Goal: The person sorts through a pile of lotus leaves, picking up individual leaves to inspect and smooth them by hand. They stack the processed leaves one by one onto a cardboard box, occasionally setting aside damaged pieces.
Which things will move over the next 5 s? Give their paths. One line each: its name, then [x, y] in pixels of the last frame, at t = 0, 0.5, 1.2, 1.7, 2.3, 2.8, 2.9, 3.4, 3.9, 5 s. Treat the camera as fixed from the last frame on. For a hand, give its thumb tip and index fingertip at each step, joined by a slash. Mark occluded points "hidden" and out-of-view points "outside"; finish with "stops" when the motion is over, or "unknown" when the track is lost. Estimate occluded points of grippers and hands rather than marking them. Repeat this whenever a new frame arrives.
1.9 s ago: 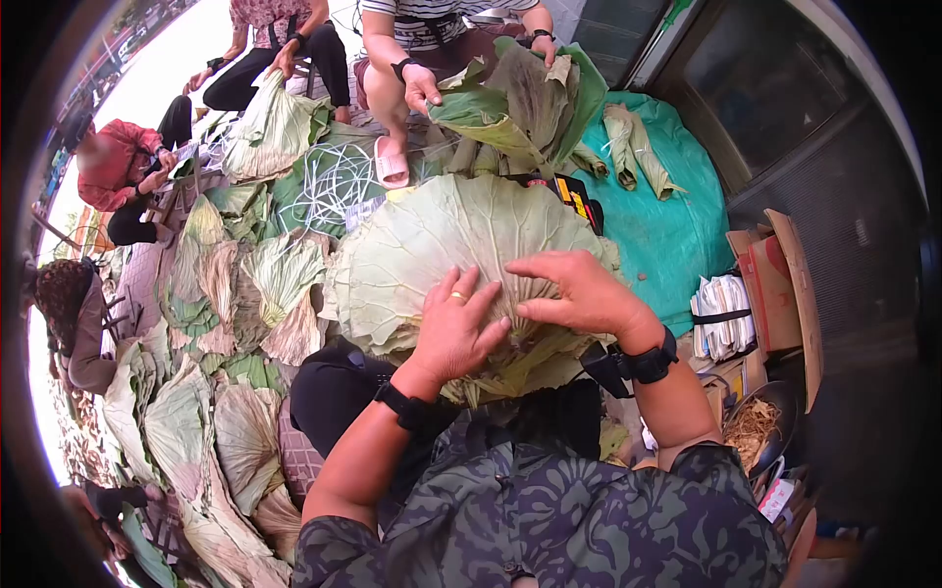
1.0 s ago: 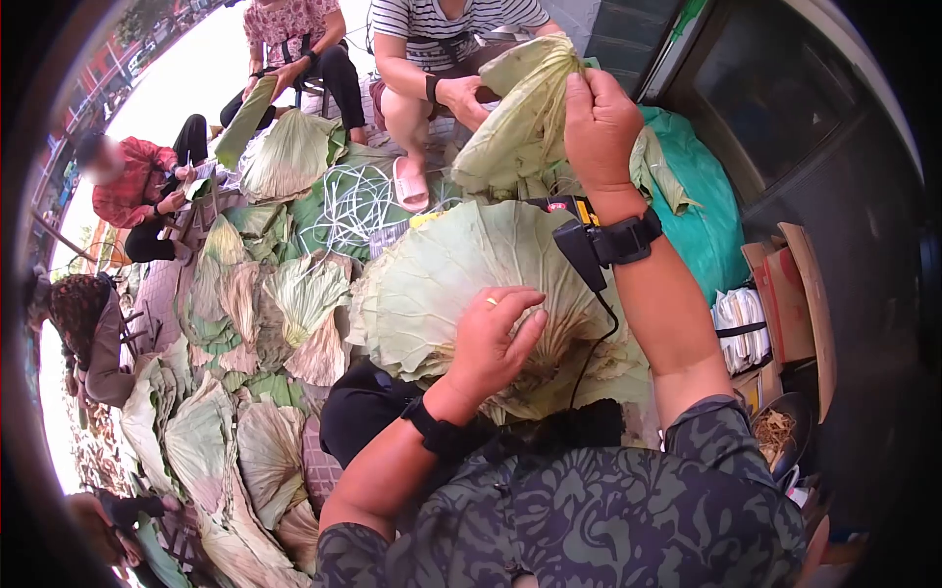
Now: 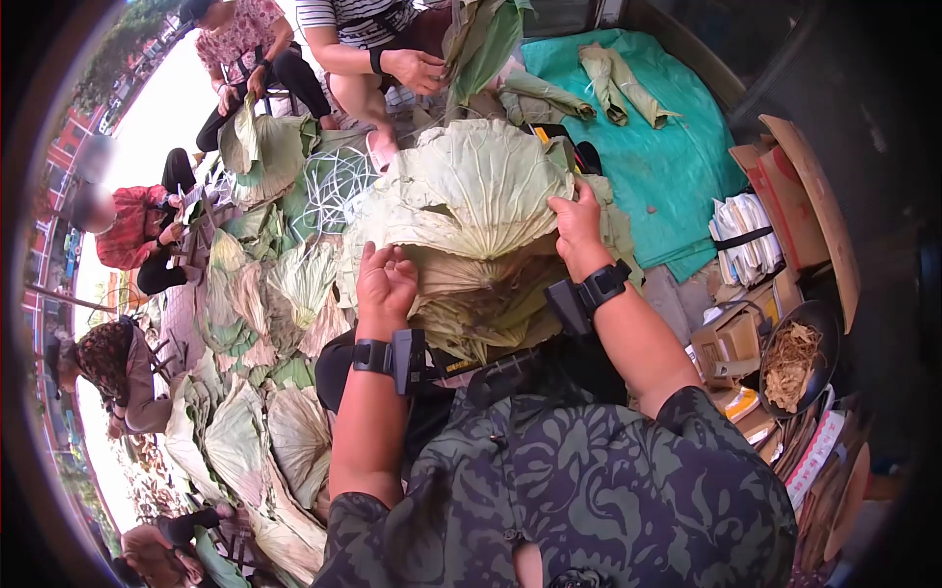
pale green lotus leaf: [471, 198] [477, 216] [433, 224] [459, 222] [459, 222] [459, 222] [459, 222] [459, 222] hidden hidden
tan dried lotus leaf: hidden hidden hidden hidden [411, 82] [411, 82] [402, 89] [379, 170] [498, 157] [454, 213]
left hand: [381, 247]/[373, 237] [388, 264]/[378, 257] [410, 285]/[396, 281] [442, 243]/[406, 208] [450, 255]/[428, 226] [435, 259]/[412, 231] [419, 255]/[399, 231] [374, 166]/[385, 158] [435, 202]/[455, 156] [408, 261]/[419, 231]
right hand: [547, 194]/[562, 174] [583, 200]/[586, 198] [483, 243]/[469, 218] [477, 250]/[467, 220] [552, 220]/[561, 199] [445, 115]/[447, 85] [453, 124]/[452, 113] [423, 246]/[426, 237] [498, 162]/[447, 118] [527, 216]/[514, 213]

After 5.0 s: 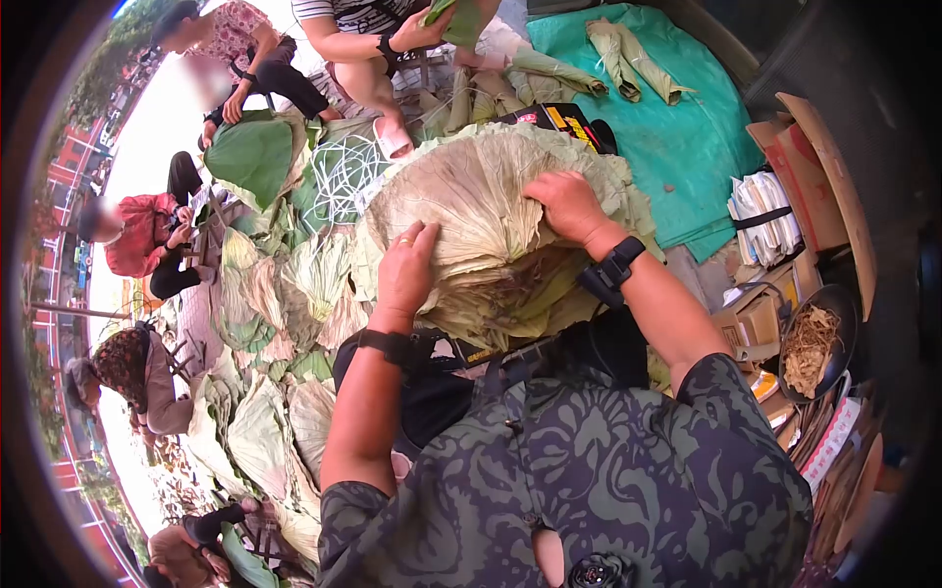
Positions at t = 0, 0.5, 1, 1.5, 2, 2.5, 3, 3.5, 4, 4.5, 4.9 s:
tan dried lotus leaf: [468, 206] [442, 202] [433, 202] [440, 210] [464, 205] stops
grey-brown lotus leaf with holes: hidden hidden hidden hidden hidden hidden outside outside outside [401, 149] [403, 135]
left hand: [423, 254]/[433, 223] [386, 259]/[378, 229] [365, 223]/[368, 225] [374, 255]/[349, 247] [448, 250]/[424, 222] [447, 247]/[416, 213] [517, 285]/[505, 244] [518, 289]/[508, 248] [515, 285]/[503, 243] [380, 210]/[381, 168] [347, 134]/[353, 108]
right hand: [544, 202]/[530, 200] [466, 228]/[457, 194] [473, 252]/[462, 221] unknown

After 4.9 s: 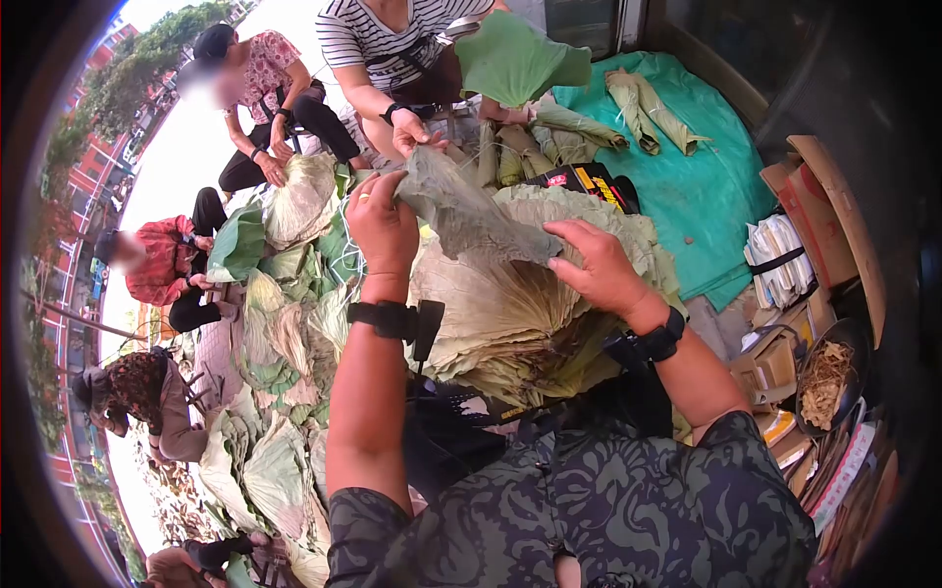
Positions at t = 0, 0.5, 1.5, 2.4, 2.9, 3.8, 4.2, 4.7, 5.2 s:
grey-brown lotus leaf with holes: [464, 213] [512, 179] [499, 252] [491, 257] [501, 270] [501, 270] [501, 270] hidden hidden
fresh green lotus leaf: [518, 62] [518, 62] [518, 62] [518, 62] [518, 62] [500, 155] [482, 109] [467, 224] [493, 214]
left hand: [396, 199]/[402, 173] [398, 176]/[401, 169] [439, 255]/[420, 247] [530, 323]/[526, 289] [539, 333]/[534, 294] [512, 330]/[501, 293] [473, 290]/[472, 269] [440, 231]/[458, 204] [472, 265]/[454, 220]
right hand: [555, 265]/[550, 226] [539, 303]/[542, 234] [557, 254]/[551, 249] [554, 214]/[552, 193] [551, 279]/[549, 255] [473, 177]/[471, 146] [494, 92]/[497, 83] [525, 316]/[506, 258] [582, 231]/[572, 200]

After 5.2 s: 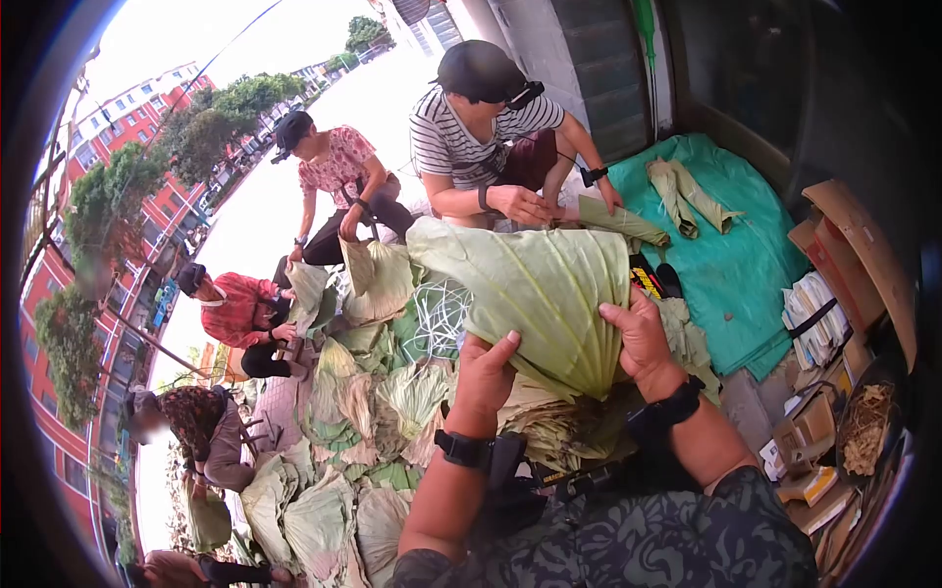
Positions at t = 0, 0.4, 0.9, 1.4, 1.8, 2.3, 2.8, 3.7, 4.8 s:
fresh green lotus leaf: [537, 301] [566, 339] [565, 349] [567, 349] [555, 341] stops
left hand: [515, 337]/[504, 304] [503, 367]/[507, 362] [496, 387]/[483, 385] [576, 392]/[560, 356] [577, 401]/[559, 362] [575, 404]/[556, 364] [565, 399]/[548, 364] [556, 466]/[556, 465] [533, 450]/[548, 451]
right hand: [599, 311]/[593, 288] [614, 336]/[615, 328] [628, 345]/[631, 342] [589, 348]/[593, 322] [592, 340]/[593, 324] [559, 390]/[555, 367] [563, 388]/[560, 366] [552, 385]/[550, 363] [559, 382]/[553, 360]

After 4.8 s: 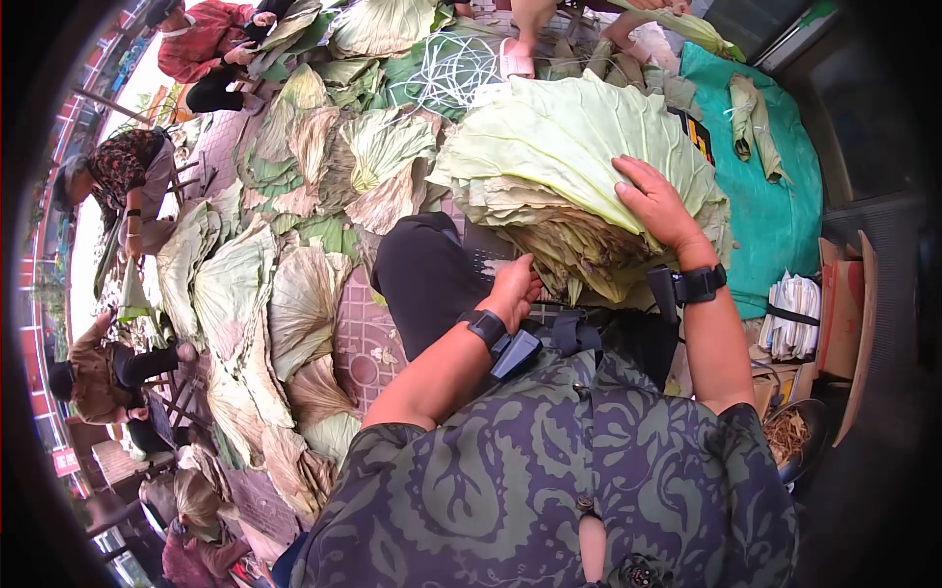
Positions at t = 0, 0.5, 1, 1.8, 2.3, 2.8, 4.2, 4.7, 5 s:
stack of lotus leaves: [574, 220] [574, 220] [574, 220] [577, 206] [582, 210] [575, 207] [312, 199] [306, 192] [317, 197]
fresh green lotus leaf: [567, 147] [567, 147] [567, 147] [571, 127] [579, 148] [580, 149] [262, 162] [251, 148] [274, 164]
left hand: [528, 253]/[539, 262] [522, 243]/[542, 255] [523, 237]/[547, 250] [531, 238]/[560, 239] [563, 225]/[583, 233] [516, 222]/[541, 220] [387, 241]/[410, 237] [390, 246]/[411, 246] [396, 212]/[416, 215]
right hand: [620, 190]/[616, 162] [623, 189]/[619, 163] [626, 188]/[620, 162] [650, 147]/[637, 134] [654, 164]/[643, 140] [673, 153]/[652, 138] [270, 107]/[282, 103] [267, 99]/[277, 97] [278, 124]/[285, 119]

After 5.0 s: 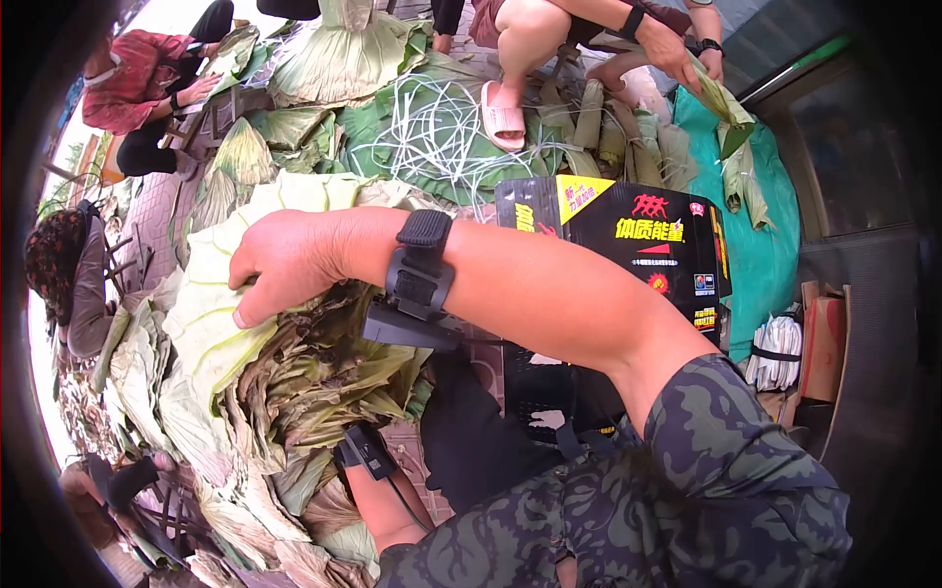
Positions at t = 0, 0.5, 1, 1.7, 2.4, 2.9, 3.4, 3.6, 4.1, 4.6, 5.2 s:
stack of lotus leaves: [302, 345] [318, 339] [316, 309] [366, 264] stops
fresh green lotus leaf: [228, 294] [241, 285] [254, 259] [336, 243] stops
dark green lotus leaf: hidden hidden hidden hidden hidden hidden [747, 169] [747, 169] [747, 169] [747, 169] [672, 223]
left hand: [395, 338]/[417, 334] [416, 294]/[437, 296] [370, 361]/[390, 359] [390, 408]/[394, 407] [360, 430]/[367, 428] [586, 444]/[582, 420] [632, 425]/[631, 402] [651, 416]/[650, 397] [622, 407]/[619, 386] [620, 338]/[608, 318] [648, 325]/[640, 308]
right hand: [247, 327]/[246, 286] [249, 339]/[241, 305] [269, 314]/[261, 280] [549, 359]/[538, 322] [641, 396]/[642, 378] [646, 407]/[642, 394] [655, 401]/[655, 385] [665, 397]/[673, 373] [665, 392]/[677, 370] [720, 342]/[748, 316] [664, 163]/[662, 142]

